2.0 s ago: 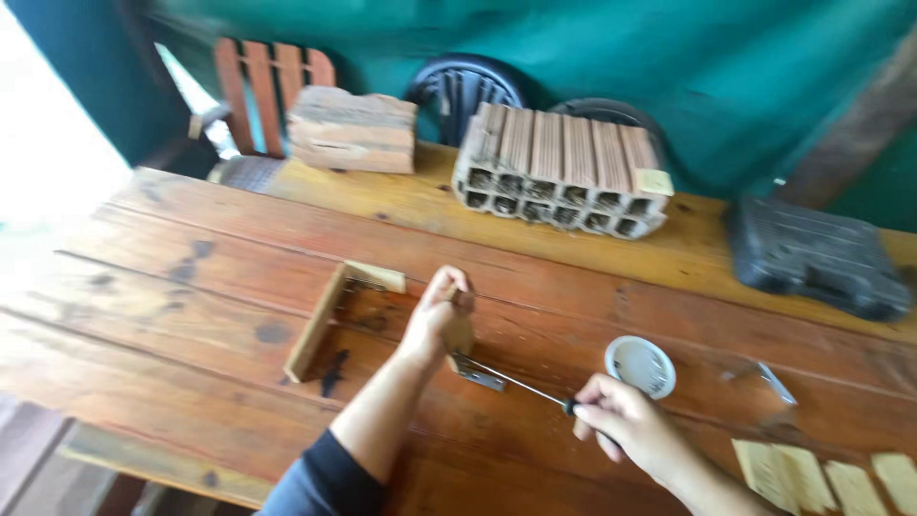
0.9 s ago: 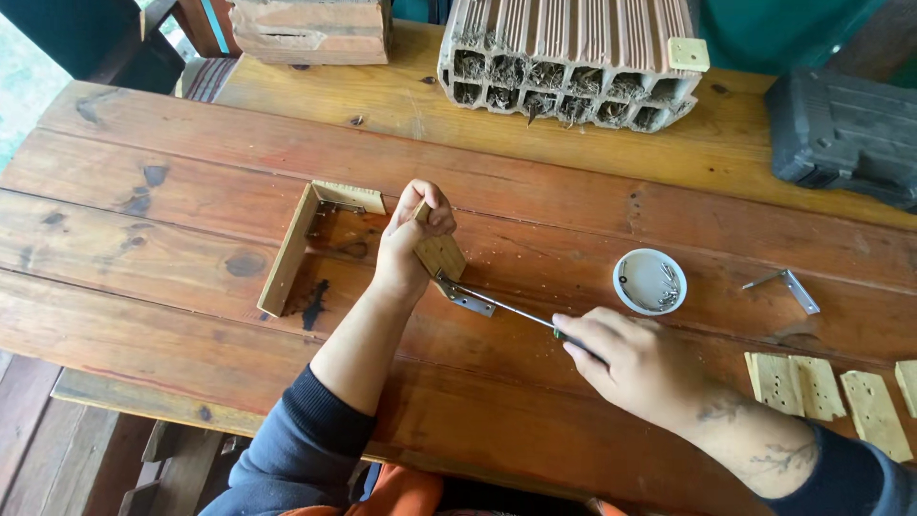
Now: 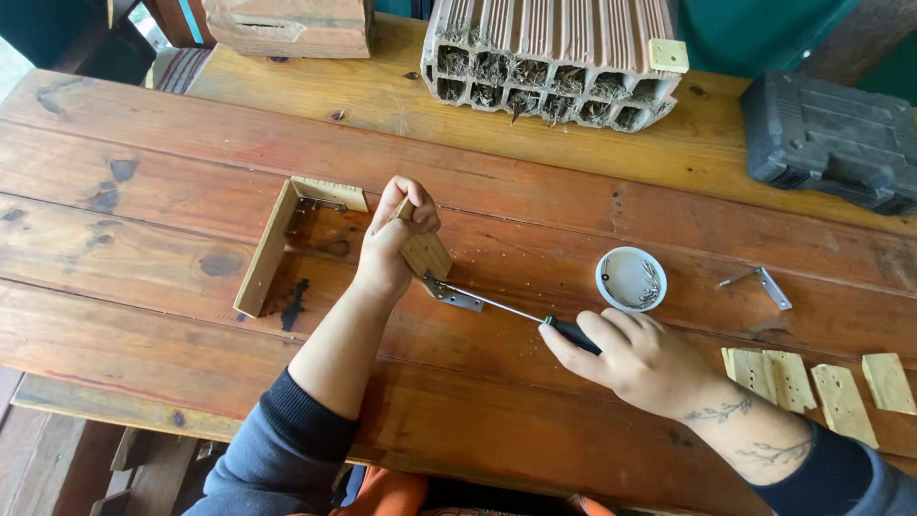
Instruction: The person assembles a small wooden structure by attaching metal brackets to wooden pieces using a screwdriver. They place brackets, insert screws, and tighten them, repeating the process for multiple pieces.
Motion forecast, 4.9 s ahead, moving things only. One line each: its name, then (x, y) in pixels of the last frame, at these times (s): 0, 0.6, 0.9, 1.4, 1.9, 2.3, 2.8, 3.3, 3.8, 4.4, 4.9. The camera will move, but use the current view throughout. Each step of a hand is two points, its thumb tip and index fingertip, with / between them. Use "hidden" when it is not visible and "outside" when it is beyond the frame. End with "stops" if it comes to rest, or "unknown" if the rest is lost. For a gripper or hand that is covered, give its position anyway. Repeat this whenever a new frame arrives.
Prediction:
screwdriver with black and green handle: (542, 321) (541, 318) (540, 322) (543, 317) (546, 319) (565, 327) (562, 338) (552, 335) (552, 346) stops
left hand: (421, 232)/(415, 204) (424, 232)/(419, 202) (425, 232)/(417, 204) (423, 235)/(416, 206) (428, 233)/(421, 205) (424, 234)/(420, 205) (422, 234)/(427, 206) (427, 230)/(428, 207) (436, 238)/(436, 211) (430, 237)/(430, 211) (439, 239)/(440, 213)
right hand: (585, 344)/(554, 333) (564, 331)/(554, 316) (554, 357)/(557, 309) (564, 338)/(546, 331) (564, 321)/(551, 312) (591, 344)/(572, 328) (593, 356)/(567, 352) (577, 357)/(558, 349) (570, 356)/(571, 350) (570, 361)/(553, 336) (569, 342)/(561, 353)

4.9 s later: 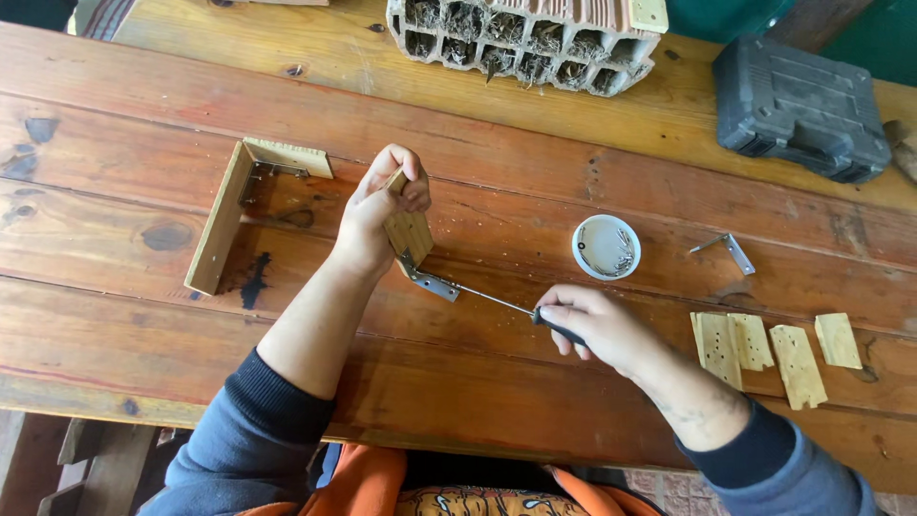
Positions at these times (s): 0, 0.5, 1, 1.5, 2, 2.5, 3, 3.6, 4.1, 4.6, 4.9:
right hand: (546, 311)/(537, 322) (548, 331)/(535, 308) (547, 339)/(532, 318) (561, 323)/(548, 311) (543, 352)/(545, 305) (556, 349)/(561, 304) (570, 355)/(577, 311) (590, 312)/(577, 307) (597, 318)/(584, 341) (572, 350)/(570, 340) (566, 360)/(572, 320)

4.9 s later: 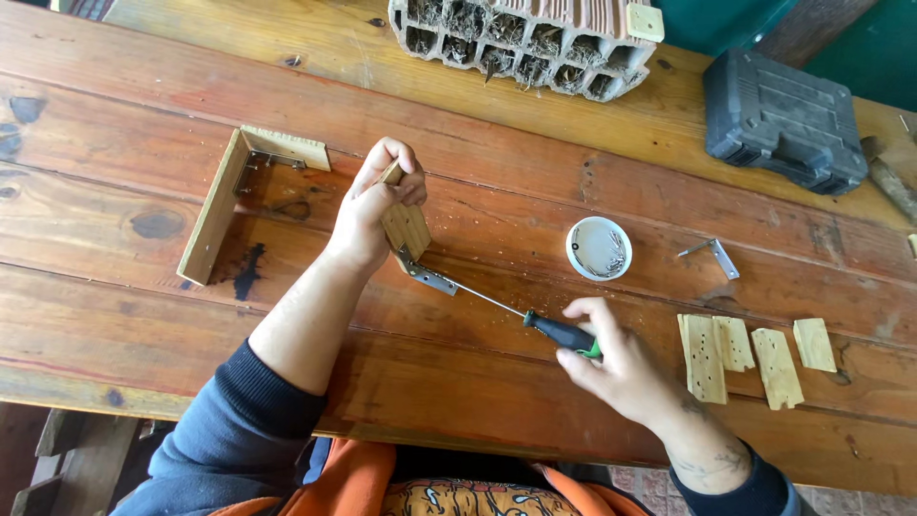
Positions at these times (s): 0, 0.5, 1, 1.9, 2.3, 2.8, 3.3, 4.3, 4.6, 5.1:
screwdriver with black and green handle: (520, 314) (525, 306) (531, 306) (529, 290) (523, 301) (522, 296) (523, 288) (522, 300) (520, 296) (526, 302)
left hand: (408, 197)/(407, 171) (405, 202)/(407, 173) (412, 189)/(401, 175) (408, 180)/(402, 174) (404, 193)/(398, 166) (403, 190)/(396, 165) (401, 192)/(398, 164) (417, 197)/(416, 165) (421, 198)/(418, 167) (398, 185)/(392, 157)
right hand: (564, 355)/(570, 315) (582, 343)/(579, 318) (586, 317)/(586, 333) (590, 306)/(570, 288) (583, 307)/(578, 329) (579, 325)/(566, 313) (583, 300)/(562, 281) (546, 317)/(539, 299) (553, 307)/(542, 304) (545, 331)/(553, 278)

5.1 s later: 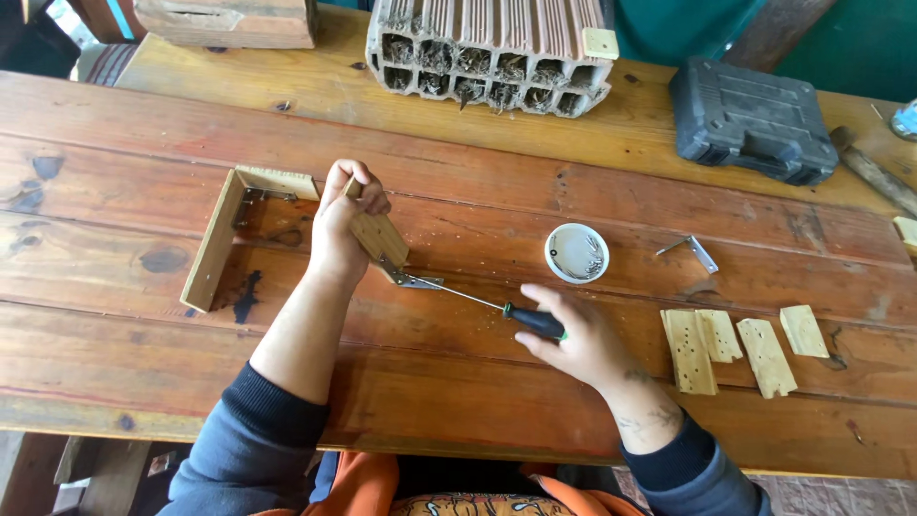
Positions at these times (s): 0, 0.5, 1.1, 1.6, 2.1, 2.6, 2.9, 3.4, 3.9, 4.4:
screwdriver with black and green handle: (499, 307) (493, 320) (505, 316) (503, 318) (505, 314) (502, 318) (504, 322) (507, 316) (565, 313) (562, 313)
wooden plank with metal bracket: (377, 235) (382, 239) (387, 238) (389, 242) (389, 242) (392, 243) (401, 249) (368, 231) (397, 248) (431, 266)
left hand: (370, 207)/(362, 183) (380, 217)/(374, 189) (382, 219)/(384, 190) (388, 221)/(394, 193) (390, 221)/(394, 196) (397, 226)/(394, 197) (407, 233)/(407, 204) (335, 191)/(337, 193) (366, 212)/(375, 204) (398, 235)/(401, 225)
right hand: (519, 333)/(522, 281) (510, 338)/(501, 317) (525, 329)/(516, 311) (523, 331)/(513, 315) (523, 324)/(514, 309) (520, 328)/(512, 317) (525, 322)/(519, 321) (529, 332)/(529, 315) (579, 339)/(587, 320) (577, 339)/(586, 321)

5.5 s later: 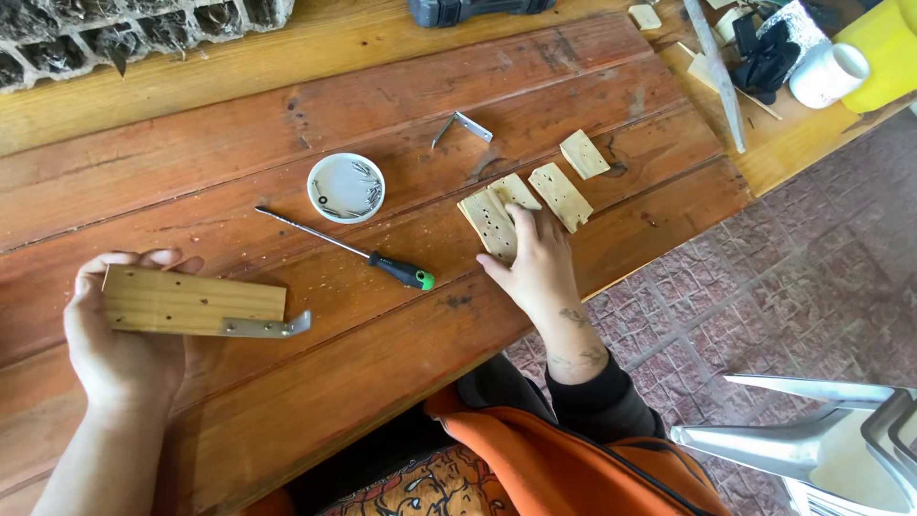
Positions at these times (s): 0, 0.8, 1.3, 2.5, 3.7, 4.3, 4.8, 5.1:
wooden plank with metal bracket: (195, 304) (201, 301) (192, 298) (214, 291) (224, 307) (238, 318) (239, 324) (241, 328)
smooth wooden plank with a few holes: hidden (485, 232) (481, 228) (390, 327) (304, 316) stops
pale wooden piece with many holes: (490, 225) (515, 204) (515, 203) (522, 207) stops
left hand: (91, 279)/(126, 264) (112, 275)/(130, 264) (151, 296)/(127, 278) (253, 321)/(204, 240) (254, 374)/(208, 281) (274, 374)/(231, 305) stops
right hand: (482, 257)/(506, 207) (520, 231)/(532, 207) (487, 254)/(503, 234) (421, 350)/(391, 302) (320, 334)/(295, 328) (321, 333)/(292, 330) (320, 333)/(306, 329) (318, 333)/(304, 330)

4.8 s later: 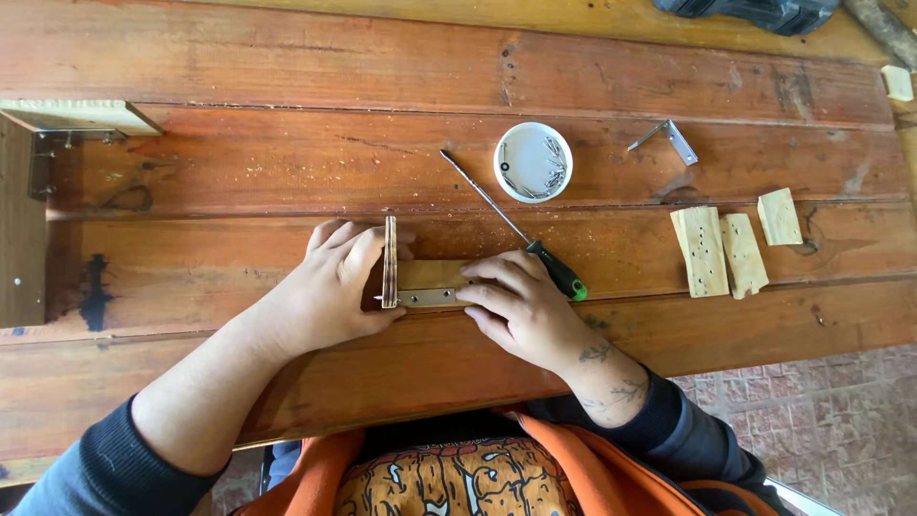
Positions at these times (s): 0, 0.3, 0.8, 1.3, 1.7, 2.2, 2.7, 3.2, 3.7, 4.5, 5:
right hand: (465, 304)/(456, 296) (465, 304)/(455, 297) (466, 304)/(456, 297) (467, 304)/(457, 297) (470, 306)/(458, 297) (558, 227)/(557, 224) (556, 149)/(560, 156) (559, 157)/(561, 167) (542, 171)/(541, 170) (459, 274)/(456, 274) (453, 289)/(450, 294)

